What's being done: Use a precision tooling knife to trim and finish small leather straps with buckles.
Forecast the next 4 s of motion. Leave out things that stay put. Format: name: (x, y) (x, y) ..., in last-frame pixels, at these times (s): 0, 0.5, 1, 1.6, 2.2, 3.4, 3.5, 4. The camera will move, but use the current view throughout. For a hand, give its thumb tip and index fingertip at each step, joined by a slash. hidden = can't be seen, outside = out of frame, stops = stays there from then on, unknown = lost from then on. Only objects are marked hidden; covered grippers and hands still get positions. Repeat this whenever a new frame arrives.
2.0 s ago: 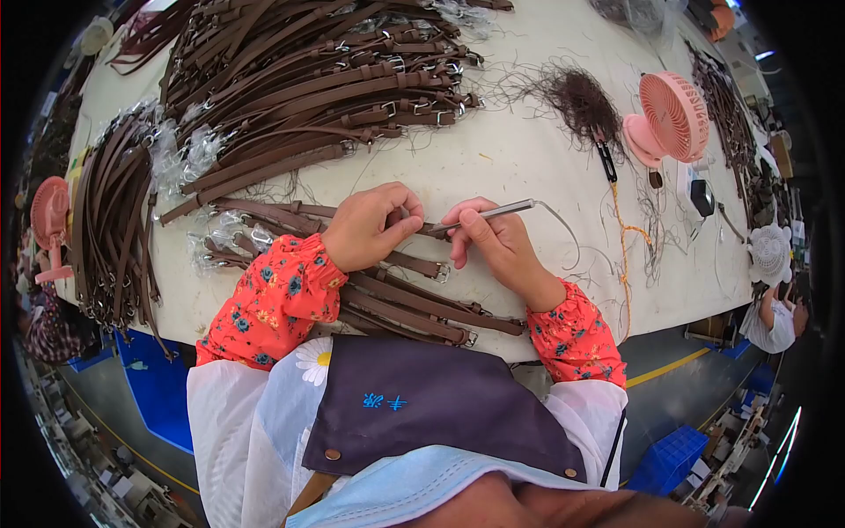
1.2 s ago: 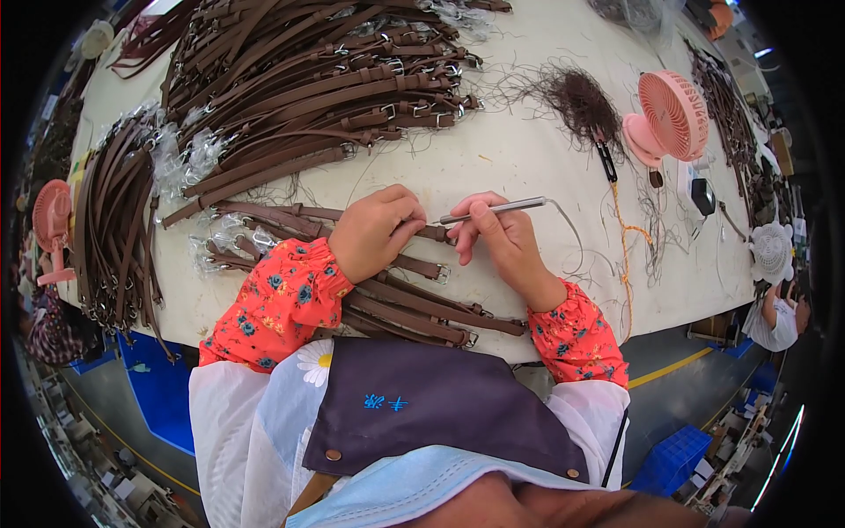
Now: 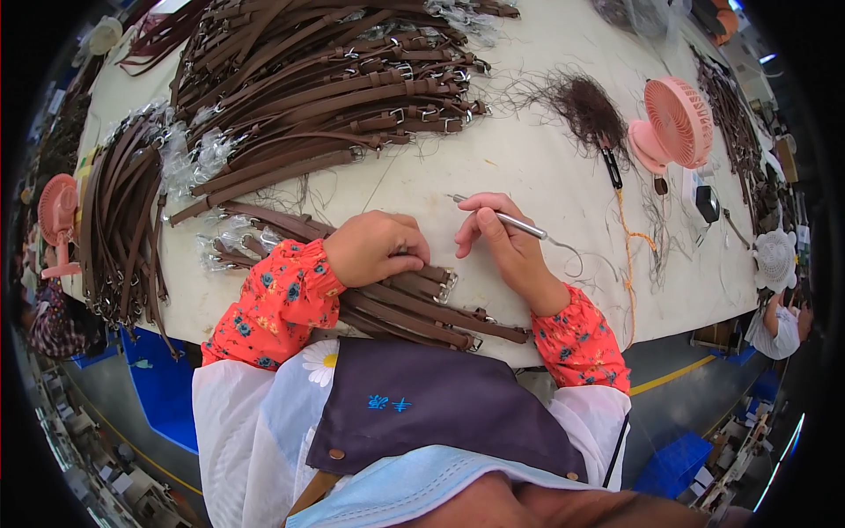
silver corded trimming tool: (499, 216) (491, 222) (497, 214) (520, 196) (501, 216) stops
brown leather strap with buckle: (265, 178) (270, 190) (346, 221) stops
left hand: (414, 247)/(419, 240) (339, 178)/(337, 165) (412, 218)/(422, 205) (435, 243)/(443, 231) (424, 218)/(419, 214) (426, 229)/(430, 220) stops
right hand: (484, 211)/(461, 209) (471, 221)/(453, 214) (479, 207)/(463, 196) (523, 187)/(493, 176) (488, 207)/(465, 227) stops

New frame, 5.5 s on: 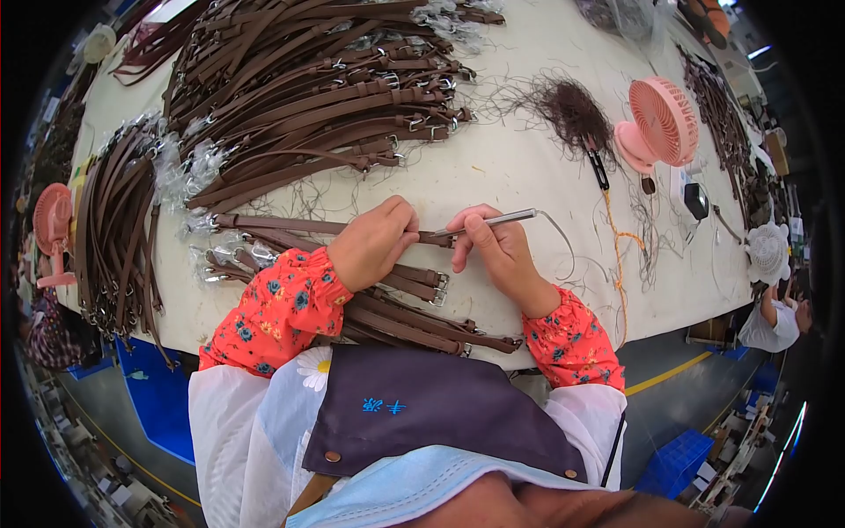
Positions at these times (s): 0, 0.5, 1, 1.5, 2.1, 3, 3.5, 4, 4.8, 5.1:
silver corded trimming tool: (488, 222) (486, 223) (490, 221) (491, 218) (479, 227) (477, 228) (474, 230) stops
left hand: (412, 239)/(411, 231) (412, 241)/(408, 236) (412, 255)/(412, 240) (414, 246)/(414, 236) (412, 245)/(412, 235) (404, 226)/(405, 216) (405, 225)/(404, 214) (405, 226)/(403, 217) (393, 241)/(395, 227) (407, 225)/(411, 215)

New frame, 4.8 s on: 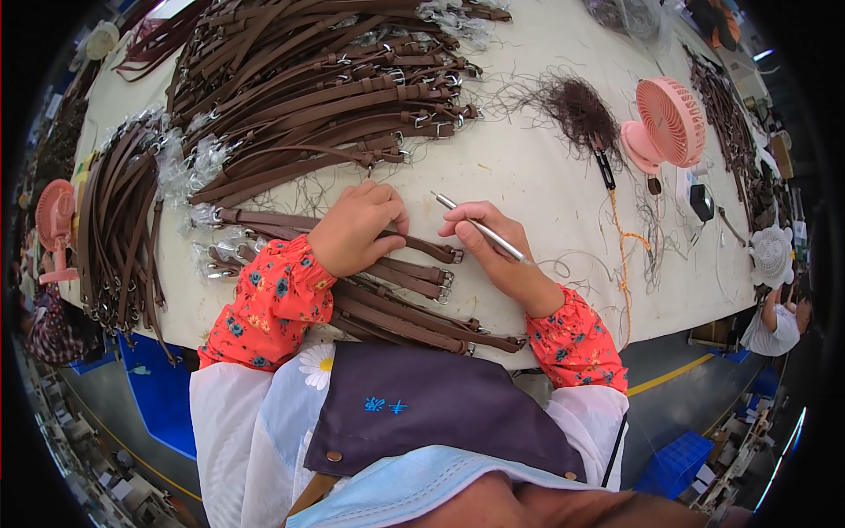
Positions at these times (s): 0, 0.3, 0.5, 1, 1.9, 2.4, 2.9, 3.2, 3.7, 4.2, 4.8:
silver corded trimming tool: (479, 227) (475, 224) (485, 218) (482, 224) (479, 221) (450, 259) (481, 217) (462, 227) (493, 213) stops
brown leather strap with buckle: (339, 227) (346, 226) (351, 220) (351, 223) (353, 221) (350, 244) (360, 246) stops
brown leather strap with buckle: (280, 173) (280, 173) (280, 173) (280, 173) (280, 173) (282, 178) (332, 217) (336, 213) stops
brown leather strap with buckle: hidden hidden hidden hidden (307, 149) (301, 161) (332, 202) (340, 189) stops
left hand: (398, 238)/(399, 224) (412, 223)/(416, 213) (408, 217)/(412, 203) (407, 222)/(410, 217) (278, 112)/(280, 108) (340, 167)/(346, 150) (413, 219)/(424, 206) (411, 209)/(421, 199) (420, 240)/(422, 220) (419, 222)/(417, 218) (421, 221)/(416, 218)
right hand: (460, 226)/(450, 218) (451, 231)/(452, 216) (459, 220)/(462, 207) (458, 224)/(460, 213) (459, 222)/(460, 209) (436, 269)/(427, 257) (458, 225)/(459, 205) (446, 243)/(441, 225) (472, 214)/(465, 204) (478, 210)/(458, 223) unknown

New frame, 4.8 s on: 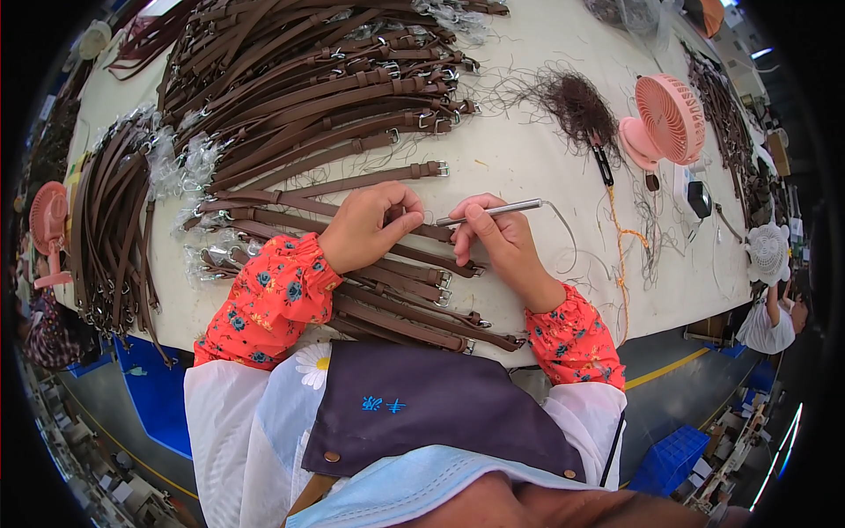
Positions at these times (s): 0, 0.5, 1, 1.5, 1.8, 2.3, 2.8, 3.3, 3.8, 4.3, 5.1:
silver corded trimming tool: (492, 211) (493, 211) (491, 212) (487, 214) (486, 215) (484, 218) (473, 229) (470, 228) (474, 228) (468, 219) (488, 214)
brown leather strap with buckle: (335, 211) (335, 211) (335, 211) (335, 211) (335, 211) (335, 211) (334, 211) (332, 211) (332, 210) (340, 213) (352, 194)
left hand: (417, 217)/(413, 214) (406, 205)/(403, 194) (413, 233)/(413, 226) (413, 231)/(410, 223) (413, 230)/(411, 222) (407, 213)/(404, 205) (403, 204)/(397, 194) (406, 206)/(396, 192) (401, 203)/(394, 187) (411, 228)/(407, 211) (396, 210)/(390, 198)

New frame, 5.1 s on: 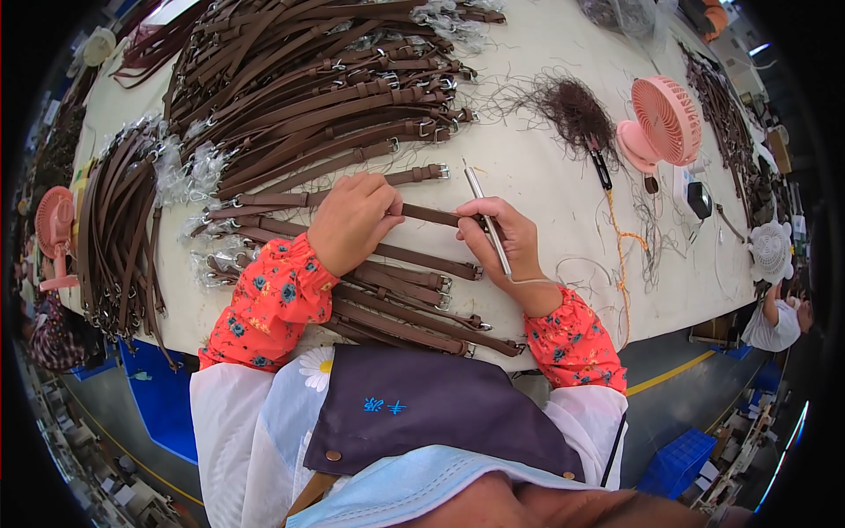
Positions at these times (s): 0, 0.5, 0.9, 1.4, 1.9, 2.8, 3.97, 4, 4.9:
silver corded trimming tool: (487, 220) (489, 218) (489, 215) (492, 216) (491, 214) (468, 228) (468, 225) (470, 224) (497, 215)
brown leather strap with buckle: (354, 202) (354, 202) (355, 201) (354, 197) (357, 201) (346, 213) stops
left hand: (397, 218)/(391, 206) (403, 214)/(397, 205) (403, 226)/(397, 210) (401, 213)/(397, 205) (394, 198)/(393, 194) (388, 193)/(391, 189) (409, 241)/(416, 218) (413, 241)/(421, 217) (426, 231)/(423, 225)
right hand: (462, 223)/(462, 210) (464, 220)/(463, 207) (465, 218)/(465, 204) (466, 217)/(465, 204) (466, 216)/(465, 203) (449, 234)/(444, 224) (451, 238)/(450, 225) (450, 236)/(450, 222) (475, 211)/(458, 229)

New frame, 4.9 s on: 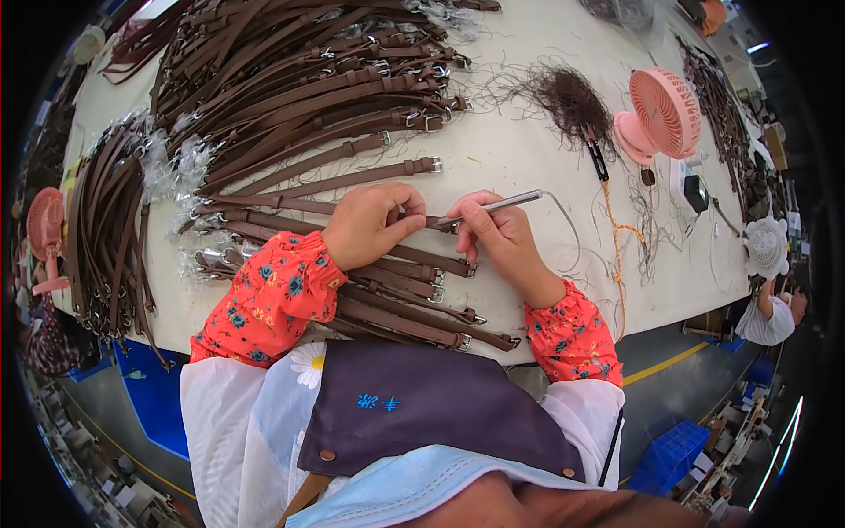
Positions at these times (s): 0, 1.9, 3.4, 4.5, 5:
brown leather strap with buckle: (333, 209) (334, 209) (349, 226) stops
brown leather strap with buckle: (333, 182) (333, 182) (340, 211) (335, 204) (335, 205)
left hand: (418, 223)/(415, 216) (415, 229)/(411, 222) (393, 216)/(393, 202) (413, 217)/(415, 202) (413, 205)/(410, 195)
right hand: (469, 202)/(451, 220) (467, 201)/(448, 217) (449, 222)/(453, 199) (485, 190)/(470, 166) (472, 195)/(451, 204)

